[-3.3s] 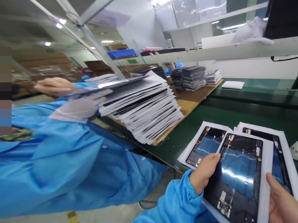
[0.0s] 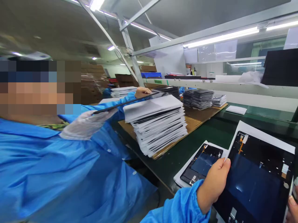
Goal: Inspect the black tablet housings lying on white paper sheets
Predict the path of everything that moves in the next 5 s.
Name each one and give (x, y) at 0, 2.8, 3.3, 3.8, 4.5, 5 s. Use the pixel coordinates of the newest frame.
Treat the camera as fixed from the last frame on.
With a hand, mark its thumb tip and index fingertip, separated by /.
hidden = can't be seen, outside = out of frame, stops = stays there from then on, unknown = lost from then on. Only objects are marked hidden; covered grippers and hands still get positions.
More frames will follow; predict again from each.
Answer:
black tablet housing: (256, 183) (233, 191) (205, 166) (206, 165) (214, 159) (214, 159)
black tablet housing: (278, 190) (278, 190) (278, 190) (278, 190) (268, 195) (266, 195)
white paper sheet: (265, 135) (262, 188) (219, 175) (219, 175) (199, 154) (199, 154)
white paper sheet: (236, 185) (236, 185) (236, 185) (236, 185) (246, 164) (245, 162)
left hand: (230, 159)/(233, 166) (220, 174)/(221, 184) (198, 157)/(197, 163) (196, 157)/(196, 163) (241, 168)/(238, 176) (239, 162)/(240, 170)

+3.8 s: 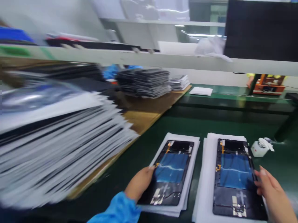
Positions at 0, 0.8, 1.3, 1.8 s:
black tablet housing: (237, 177) (258, 187) (253, 195) (221, 185)
white paper sheet: (190, 173) (156, 164) stops
white paper sheet: (208, 177) (216, 155) (215, 155) (199, 150)
left hand: (155, 165)/(158, 172) (213, 159)/(210, 168) (210, 155)/(211, 162) (204, 165)/(205, 164)
right hand: (259, 171)/(258, 168) (249, 156)/(246, 162) (252, 166)/(248, 167) unknown

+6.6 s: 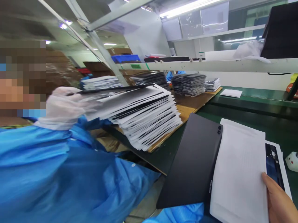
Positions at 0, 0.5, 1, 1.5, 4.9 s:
black tablet housing: hidden (229, 176) (205, 156) (204, 147) (204, 147)
white paper sheet: (240, 172) (250, 175) (218, 159) (201, 134) (201, 134)
white paper sheet: (283, 164) (283, 164) (283, 164) (283, 164) (249, 176)
right hand: (261, 172)/(258, 174) (252, 173)/(249, 172) (287, 175)/(288, 179) (276, 164)/(277, 166) (270, 174)/(261, 177)

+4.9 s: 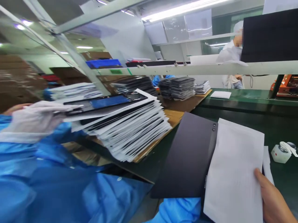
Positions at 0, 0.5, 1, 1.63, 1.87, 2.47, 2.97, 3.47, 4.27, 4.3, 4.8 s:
black tablet housing: hidden hidden (227, 178) (196, 157) (197, 154) (200, 152) stops
black tablet housing: hidden hidden (244, 170) (244, 170) (244, 170) (244, 166) (246, 168) (255, 171) (261, 181) (261, 181) (253, 180)
white paper sheet: (235, 172) (234, 171) (250, 170) (210, 161) (210, 160) (196, 142) stops
white paper sheet: hidden hidden (223, 162) (223, 162) (223, 162) (223, 162) (232, 141) (283, 152) (265, 135) (264, 135) (257, 137)
right hand: (254, 167)/(248, 172) (254, 169)/(250, 176) (248, 172)/(241, 174) (270, 173)/(270, 173) (264, 167)/(266, 166) (264, 160)/(263, 166) (262, 156)/(257, 154) (272, 162)/(267, 157) (280, 172)/(271, 165) (280, 172)/(271, 165) (272, 171)/(264, 165)

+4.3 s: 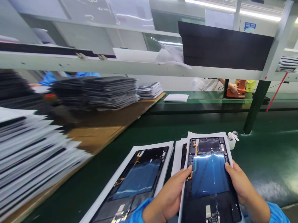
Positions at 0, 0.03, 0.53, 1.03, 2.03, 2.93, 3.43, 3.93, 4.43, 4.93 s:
black tablet housing: (210, 180) (209, 180) (204, 182) (193, 180) (196, 177) (197, 178) (196, 178) stops
white paper sheet: (207, 135) (207, 135) (202, 139) (196, 134) (197, 132) (198, 133) (198, 134) (197, 135) stops
left hand: (196, 169)/(200, 166) (195, 170)/(199, 166) (190, 168)/(196, 169) (177, 165)/(183, 171) (178, 165)/(183, 166) (178, 166)/(184, 167) (178, 167)/(184, 167) (177, 167)/(183, 168) stops
right hand: (226, 163)/(221, 159) (226, 163)/(221, 159) (221, 165)/(216, 161) (213, 167)/(210, 160) (217, 164)/(213, 158) (217, 166)/(212, 158) (217, 166)/(213, 158) (216, 167)/(212, 159) stops

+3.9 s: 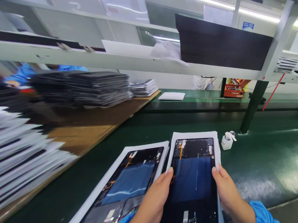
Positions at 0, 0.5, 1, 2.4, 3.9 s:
left hand: (173, 169)/(179, 170) (174, 169)/(178, 171) (172, 170)/(178, 172) (168, 174)/(174, 174) unknown

